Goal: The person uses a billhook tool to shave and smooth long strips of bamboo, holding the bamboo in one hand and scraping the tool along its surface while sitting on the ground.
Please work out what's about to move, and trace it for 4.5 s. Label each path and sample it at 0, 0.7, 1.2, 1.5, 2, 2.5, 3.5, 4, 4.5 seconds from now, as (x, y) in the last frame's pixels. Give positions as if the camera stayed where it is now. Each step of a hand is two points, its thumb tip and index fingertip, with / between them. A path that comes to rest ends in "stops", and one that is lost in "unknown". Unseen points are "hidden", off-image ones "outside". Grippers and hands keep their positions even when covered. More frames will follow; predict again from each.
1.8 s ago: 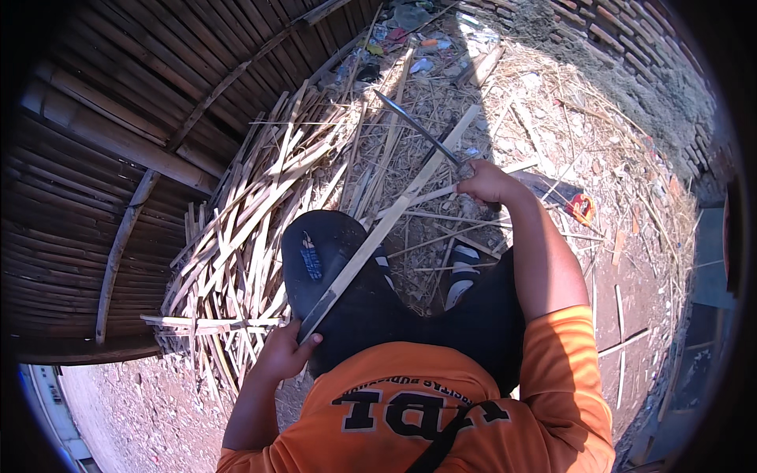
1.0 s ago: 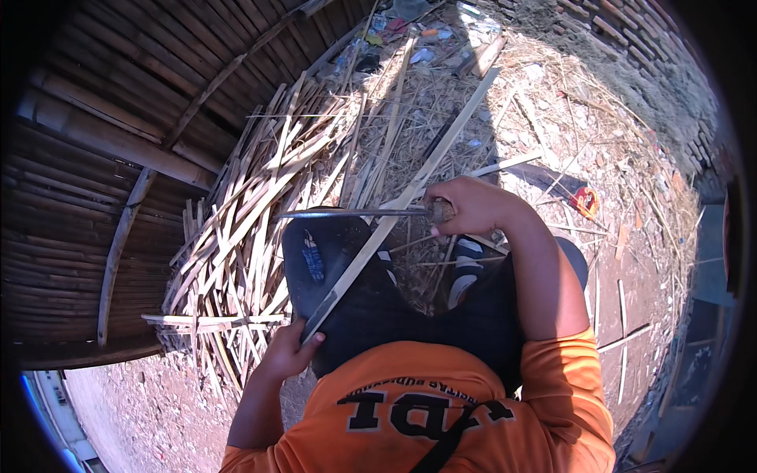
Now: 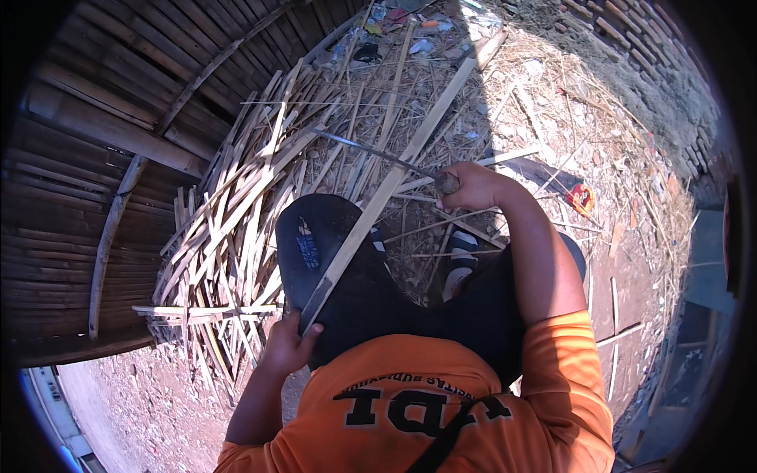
billhook with long metal blade: (386, 156) (404, 124) (381, 160) (422, 129) (371, 178) (373, 182) (434, 119) (431, 128) (455, 93)
long bamboo strip with dark end: (388, 187) (383, 197) (396, 188) (398, 189) (397, 197) (392, 199) (395, 196) (413, 197) (409, 191)
right hand: (439, 206)/(441, 190) (446, 180)/(447, 166) (450, 201)/(446, 179) (472, 182)/(474, 163) (445, 206)/(443, 177) (444, 204)/(444, 186) (466, 179)/(468, 167) (483, 181)/(489, 167) (488, 154)/(501, 150)

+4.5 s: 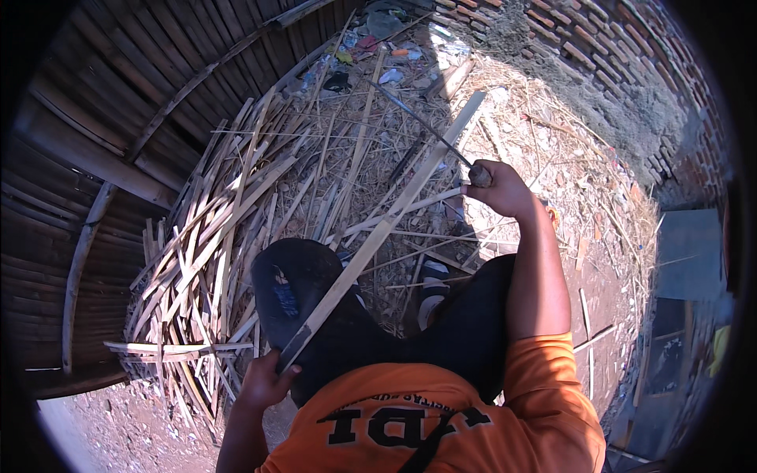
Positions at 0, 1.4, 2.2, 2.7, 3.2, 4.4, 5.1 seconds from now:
billhook with long metal blade: (432, 130) (368, 186) (442, 119) (408, 152) (394, 153) (383, 170) (346, 241)
long bamboo strip with dark end: (384, 227) (366, 233) (373, 226) (373, 238) (372, 231) (357, 224) (367, 236)
left hand: (298, 368)/(285, 359) (296, 364)/(286, 357) (297, 363)/(288, 356) (299, 364)/(288, 354) (301, 365)/(289, 354) (297, 369)/(289, 371) (288, 372)/(281, 377)
right hand: (463, 190)/(475, 185) (426, 228)/(423, 208) (464, 185)/(471, 177) (448, 207)/(451, 184) (438, 213)/(439, 181) (427, 223)/(425, 200) (417, 251)/(416, 232)

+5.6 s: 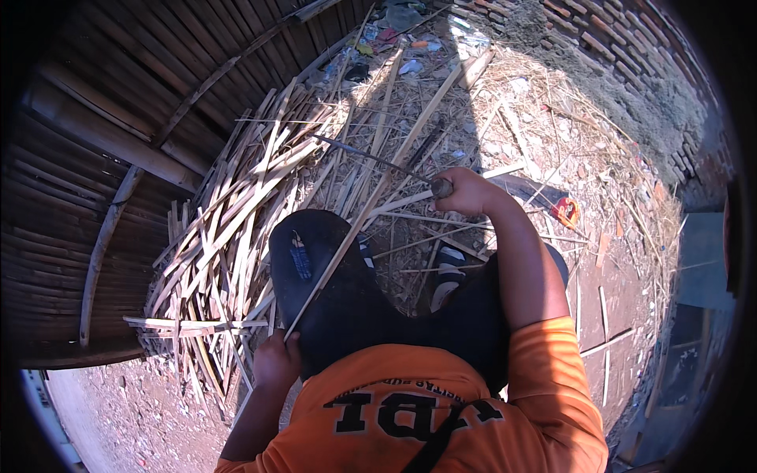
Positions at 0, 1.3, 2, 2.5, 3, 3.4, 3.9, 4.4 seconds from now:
billhook with long metal blade: (378, 160) (361, 197) (409, 120) (389, 143) (388, 141) (411, 119) (416, 113) (421, 111)
long bamboo strip with dark end: (373, 200) (391, 207) (370, 197) (372, 202) (376, 198) (376, 197) (384, 193) (374, 191)
right hand: (434, 207)/(436, 194) (437, 193)/(441, 178) (445, 172)/(449, 160) (437, 187)/(436, 170) (433, 184)/(440, 172) (441, 183)/(448, 172) (452, 168)/(458, 160) (448, 175)/(450, 162)

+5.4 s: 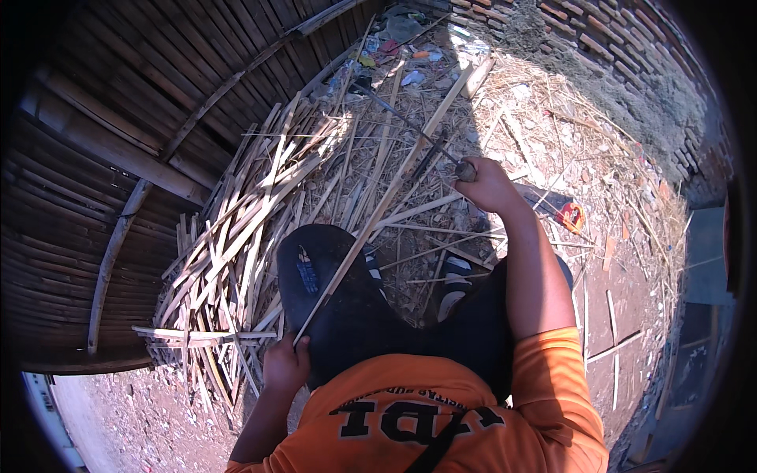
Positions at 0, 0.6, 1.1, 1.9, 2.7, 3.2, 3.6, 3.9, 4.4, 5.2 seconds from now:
billhook with long metal blade: (419, 131) (417, 126) (405, 137) (412, 136) (351, 193) (347, 232) (395, 136) (392, 156) (412, 125) (350, 214)
long bamboo strip with dark end: (383, 205) (377, 206) (376, 208) (377, 204) (380, 204) (381, 200) (364, 195) (362, 195) (365, 204) (366, 199)
right hand: (453, 188)/(457, 177) (445, 191)/(451, 183) (444, 194)/(445, 176) (441, 196)/(444, 183) (424, 218)/(424, 204) (414, 233)/(419, 217) (441, 193)/(446, 176) (436, 200)/(439, 185) (440, 181)/(448, 170) (415, 212)/(418, 196)

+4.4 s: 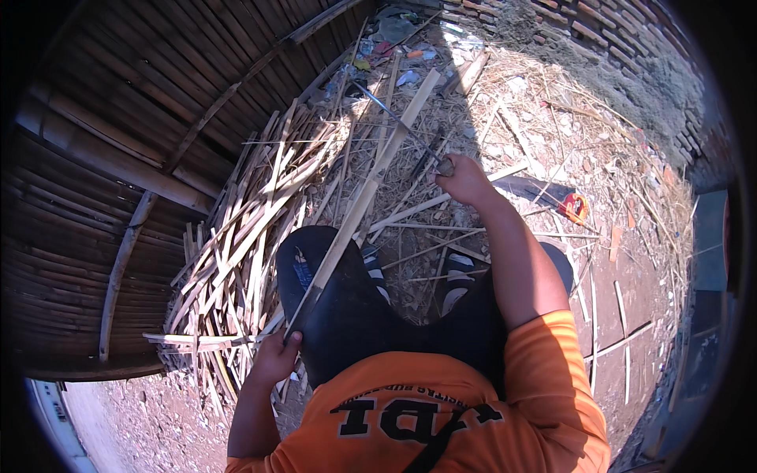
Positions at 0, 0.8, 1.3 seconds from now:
billhook with long metal blade: (402, 124) (345, 215) (363, 171)
right hand: (433, 177)/(441, 166) (409, 209)/(412, 194) (426, 197)/(428, 184)

